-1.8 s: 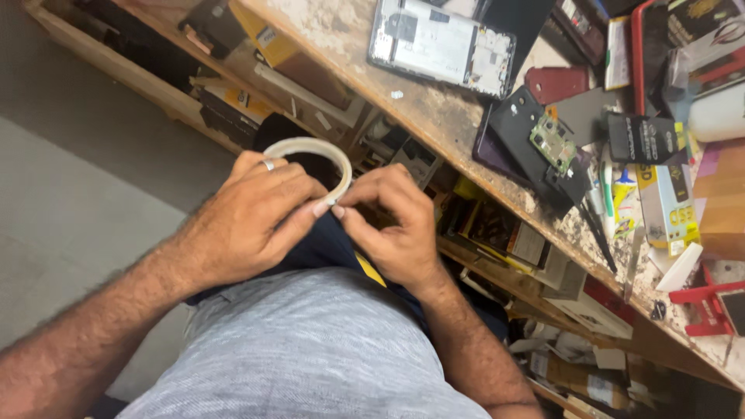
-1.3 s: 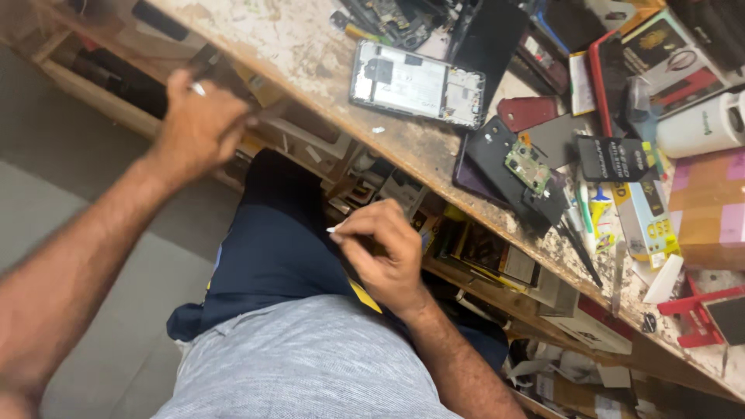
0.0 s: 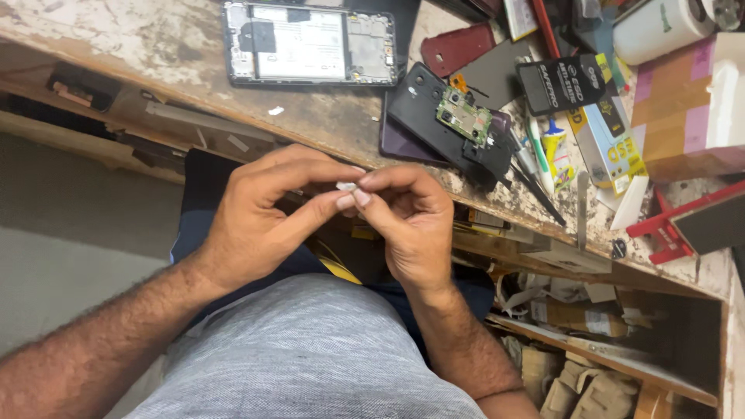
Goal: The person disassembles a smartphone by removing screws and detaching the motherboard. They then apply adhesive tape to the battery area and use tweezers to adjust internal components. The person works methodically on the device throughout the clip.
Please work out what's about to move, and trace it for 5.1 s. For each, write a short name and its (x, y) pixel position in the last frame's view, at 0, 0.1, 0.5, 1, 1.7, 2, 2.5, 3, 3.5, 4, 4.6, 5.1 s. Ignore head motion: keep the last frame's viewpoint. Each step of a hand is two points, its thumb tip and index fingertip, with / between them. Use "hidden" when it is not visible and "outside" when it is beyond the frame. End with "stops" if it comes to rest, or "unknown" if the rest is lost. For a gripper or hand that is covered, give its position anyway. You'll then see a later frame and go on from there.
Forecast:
small piece of adhesive tape: (347, 186) (351, 186) (363, 189) (374, 191) (379, 196) (378, 195) (380, 197) (385, 202) (352, 204) (252, 148) (228, 172) (295, 183)
left hand: (346, 198)/(356, 172) (345, 194)/(356, 173) (353, 193)/(363, 174) (365, 195)/(375, 178) (371, 203)/(378, 187) (367, 201)/(378, 184) (373, 208)/(381, 187) (376, 217)/(380, 200) (341, 205)/(336, 194) (236, 151)/(238, 145) (206, 173)/(213, 165) (276, 182)/(283, 176)
right hand: (364, 194)/(369, 182) (370, 195)/(368, 182) (377, 202)/(376, 183) (385, 200)/(395, 171) (387, 206)/(389, 193) (394, 204)/(393, 188) (392, 205)/(409, 186) (387, 211)/(421, 203) (363, 210)/(390, 205) (272, 219)/(265, 213) (263, 198)/(261, 174) (304, 201)/(314, 183)

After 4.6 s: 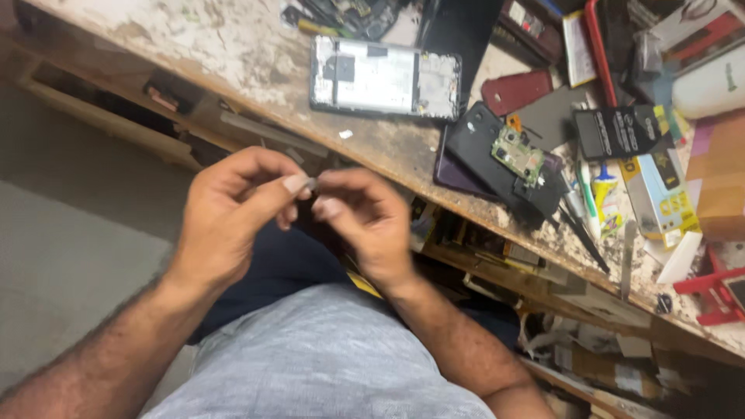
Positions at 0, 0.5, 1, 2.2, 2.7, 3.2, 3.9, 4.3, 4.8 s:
small piece of adhesive tape: (310, 184) (363, 199) (363, 203) (417, 241) (486, 234) hidden hidden hidden hidden
opened smartphone frame with battery: (385, 79) (385, 79) (385, 79) (388, 82) (384, 118) (360, 318) (364, 330) (365, 333) (362, 336)
left hand: (292, 183)/(298, 177) (348, 196)/(353, 192) (351, 206)/(350, 199) (406, 101)/(390, 42) (384, 123)/(374, 86) (369, 320)/(364, 293) (370, 329)/(383, 295) (374, 334)/(386, 299) (381, 314)/(383, 304)
right hand: (327, 208)/(328, 187) (369, 216)/(380, 201) (372, 214)/(371, 196) (422, 253)/(428, 244) (490, 246)/(500, 239) (419, 293)/(413, 280) (413, 313)/(403, 303) (407, 313)/(403, 301) (402, 308)/(403, 300)

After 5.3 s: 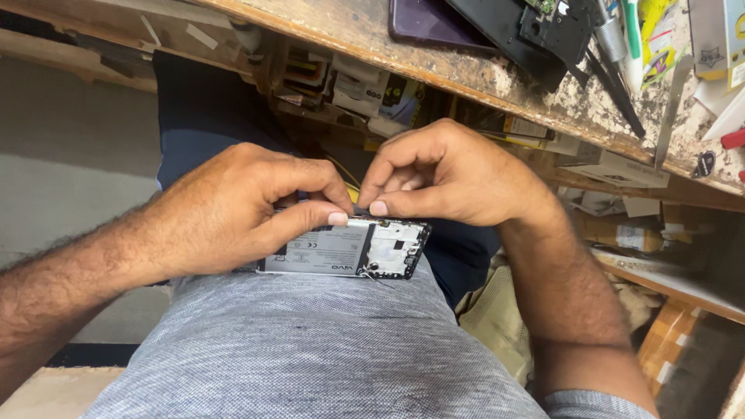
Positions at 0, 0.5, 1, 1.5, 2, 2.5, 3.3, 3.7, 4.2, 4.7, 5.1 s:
left hand: (341, 221)/(349, 213) (343, 212)/(345, 208) (344, 208)/(348, 205) (340, 198)/(351, 198) (338, 194)/(353, 193) (350, 201)/(348, 206) (342, 201)/(350, 200) (343, 203)/(346, 201) (342, 200)/(344, 205) stops
right hand: (378, 210)/(366, 201) (384, 209)/(373, 201) (395, 214)/(382, 204) (395, 213)/(379, 200) (394, 214)/(372, 194) (385, 214)/(376, 200) (388, 201)/(379, 199) (375, 206)/(369, 195) (378, 206)/(364, 201) (375, 217)/(358, 202) (376, 214)/(365, 195)

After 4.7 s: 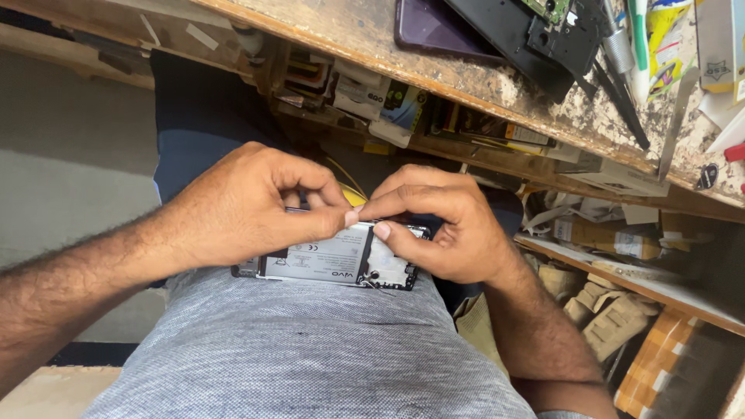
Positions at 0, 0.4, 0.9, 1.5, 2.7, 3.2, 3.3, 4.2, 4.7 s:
opened smartphone frame with battery: (327, 251) (326, 251) (329, 247) (357, 175) (341, 30) outside outside outside outside
white packaging sleeve: (728, 130) (728, 130) (728, 130) (728, 130) (728, 130) outside outside outside outside
left hand: (342, 221)/(345, 217) (345, 216)/(342, 217) (354, 219)/(351, 211) (338, 175)/(358, 132) (338, 35)/outside outside outside outside outside
right hand: (378, 230)/(361, 215) (379, 227)/(368, 208) (383, 222)/(385, 183) (427, 134)/(436, 81) (623, 90)/(657, 63) (733, 126)/outside (733, 126)/outside outside outside

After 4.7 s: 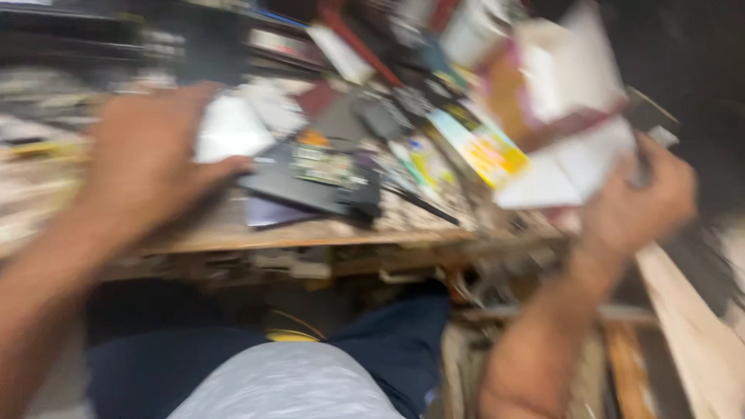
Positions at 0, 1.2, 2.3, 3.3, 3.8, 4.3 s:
opened smartphone frame with battery: (227, 130) (231, 145) stops
white packaging sleeve: (570, 169) (414, 125) (424, 85) (417, 62) (388, 59) (360, 61)
left hand: (239, 174)/(207, 101) (453, 199)/(438, 186) (516, 97)/(504, 57) (529, 85)/(528, 69) outside/(489, 40) (345, 4)/(468, 19)
right hand: (625, 172)/(638, 146) (447, 204)/(465, 205) (453, 162)/(444, 141) (469, 143)/(452, 132) (426, 154)/(428, 135) (424, 184)/(432, 162)

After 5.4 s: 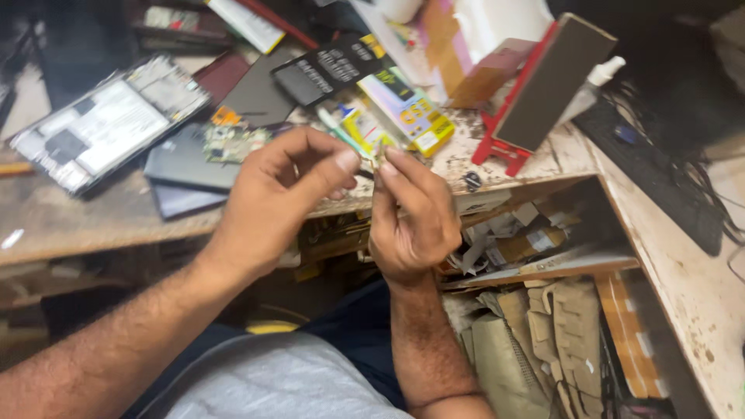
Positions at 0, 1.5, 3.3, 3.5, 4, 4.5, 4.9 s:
opened smartphone frame with battery: (111, 122) (111, 122) (111, 122) (111, 122) (121, 107) (86, 74) (29, 122)
black tweezers: (390, 179) (390, 179) (360, 164) (374, 160) (413, 157) (441, 149) (497, 128)
small phone flex part: (380, 156) (163, 213) hidden hidden hidden hidden hidden
left hand: (349, 162)/(354, 155) (112, 165)/(123, 161) outside (95, 128)/(38, 79) (144, 128)/(73, 64) (90, 56)/(64, 41) outside
right hand: (376, 170)/(387, 170) (180, 221)/(174, 210) (335, 142)/(340, 132) (321, 157)/(325, 141) (358, 140)/(364, 134) (404, 130)/(409, 120) (438, 111)/(447, 71)

